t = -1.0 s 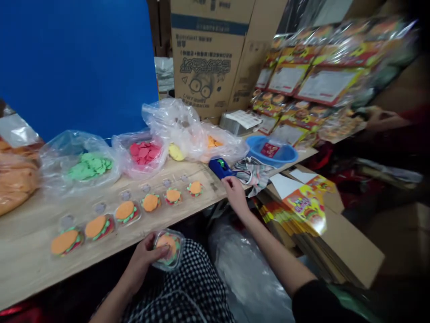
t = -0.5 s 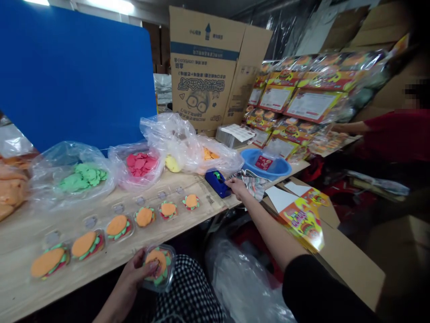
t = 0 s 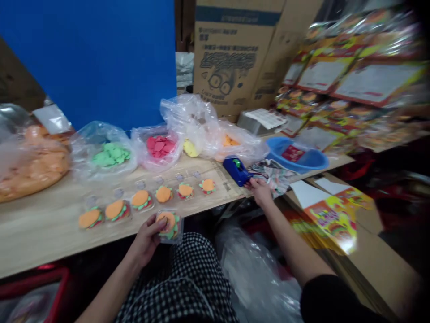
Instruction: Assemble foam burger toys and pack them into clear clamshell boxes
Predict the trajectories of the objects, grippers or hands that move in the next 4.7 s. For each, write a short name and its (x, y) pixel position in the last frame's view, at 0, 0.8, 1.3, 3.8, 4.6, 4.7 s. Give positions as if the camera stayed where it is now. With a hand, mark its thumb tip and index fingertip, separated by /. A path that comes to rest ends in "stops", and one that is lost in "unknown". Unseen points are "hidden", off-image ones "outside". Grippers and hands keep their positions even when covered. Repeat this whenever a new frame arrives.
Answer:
foam burger in clear clamshell: (169, 226) (132, 236) (88, 262) hidden hidden hidden
left hand: (166, 222)/(166, 217) (129, 235)/(128, 226) (88, 262)/(86, 251) unknown
right hand: (250, 179)/(253, 184) (148, 222)/(156, 228) (118, 244)/(125, 248) outside (36, 240)/(45, 235) (36, 240)/(45, 235)

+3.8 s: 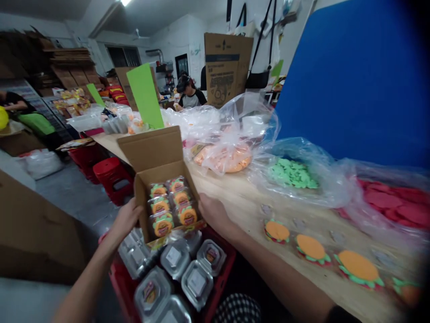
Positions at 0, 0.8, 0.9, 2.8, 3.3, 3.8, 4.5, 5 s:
printed cardboard display box: (167, 199) (225, 201) (223, 200) (223, 201) (224, 203) (224, 195) stops
clear plastic divider tray: (136, 251) (136, 251) (136, 251) hidden (142, 245) (174, 303) (233, 229) (233, 214)
right hand: (201, 203)/(199, 203) (258, 212)/(256, 211) (258, 212)/(257, 211) (252, 216)/(253, 213) (250, 215)/(253, 210) (216, 262)/(204, 220) (284, 251)/(277, 225) (264, 204)/(271, 179)

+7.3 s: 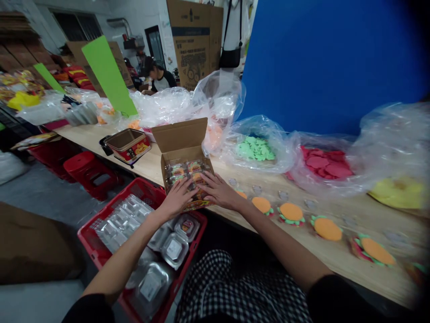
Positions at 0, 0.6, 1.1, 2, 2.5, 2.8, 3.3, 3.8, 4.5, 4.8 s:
foam burger in clear clamshell: (241, 195) (241, 195) (242, 194) (255, 217) (262, 228) (279, 247) (308, 318) outside outside outside
left hand: (191, 200)/(199, 191) (203, 207)/(206, 186) (236, 173)/(237, 171) (254, 210)/(246, 193) (263, 228)/(249, 213) (285, 253)/(270, 232) outside/(292, 294) outside outside outside
right hand: (205, 199)/(197, 186) (231, 211)/(227, 204) (244, 205)/(242, 208) (264, 225)/(263, 229) (280, 226)/(275, 235) (289, 235)/(288, 246) (304, 301)/(307, 313) outside outside outside

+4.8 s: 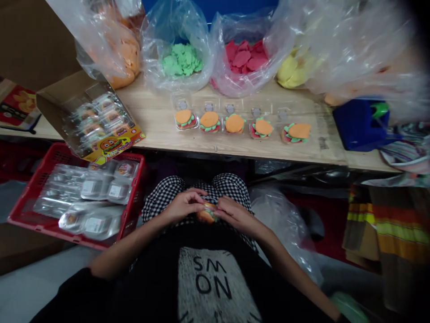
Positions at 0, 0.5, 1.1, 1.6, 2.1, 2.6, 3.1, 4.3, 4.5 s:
foam burger in clear clamshell: (207, 214) (211, 212) (208, 200) (209, 208) (219, 214) (218, 209) (218, 215) (219, 171) (218, 171)
left hand: (205, 209)/(203, 206) (210, 203)/(206, 204) (211, 209)/(212, 193) (206, 196)/(204, 196) (224, 205)/(222, 205) (217, 200)/(216, 199) (216, 207)/(216, 208) (224, 168)/(215, 162) (224, 167)/(214, 161)
right hand: (215, 212)/(223, 218) (219, 210)/(225, 217) (221, 201)/(224, 204) (220, 206)/(225, 214) (223, 208)/(230, 213) (229, 204)/(231, 210) (225, 209)/(232, 217) unknown

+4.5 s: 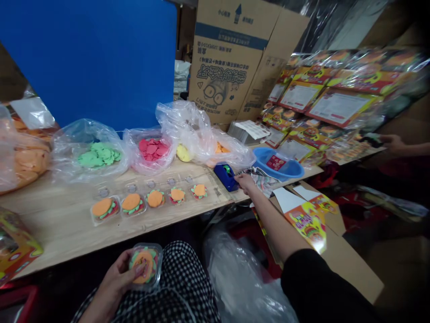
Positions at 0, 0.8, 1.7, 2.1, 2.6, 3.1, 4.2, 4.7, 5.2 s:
foam burger in clear clamshell: (144, 266) (129, 252) (95, 273) (69, 292) outside outside outside stops
foam burger in clear clamshell: (104, 209) (104, 209) (104, 209) (104, 209) (104, 209) (104, 209) (104, 209) (96, 228) (93, 232)
left hand: (146, 262)/(142, 253) (127, 252)/(123, 243) (82, 282)/(80, 270) (47, 307)/(48, 288) outside outside unknown
right hand: (234, 176)/(238, 178) (218, 201)/(220, 201) (129, 243)/(137, 234) (78, 282)/(90, 284) (37, 300)/(41, 316) outside (98, 236)/(107, 232) (101, 238)/(114, 228) (98, 240)/(114, 222)

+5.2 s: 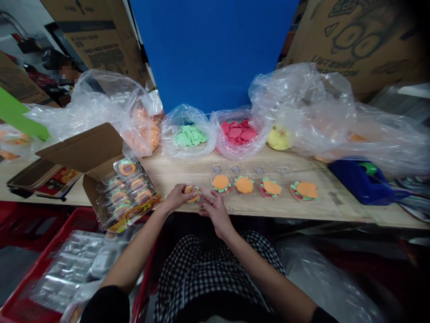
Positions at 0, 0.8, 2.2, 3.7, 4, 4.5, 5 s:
foam burger in clear clamshell: (192, 194) (201, 222) (239, 294) (240, 292) (240, 292) (237, 280) (232, 248)
left hand: (198, 194)/(195, 192) (211, 232)/(203, 209) (234, 289)/(233, 285) (236, 282)/(239, 281) (236, 279)/(239, 279) (245, 299)/(240, 266) (236, 246)/(233, 236)
right hand: (203, 202)/(211, 192) (215, 213)/(217, 222) (244, 289)/(254, 297) (249, 285)/(253, 288) (249, 276)/(254, 287) (243, 265)/(246, 273) (247, 239)/(254, 253)

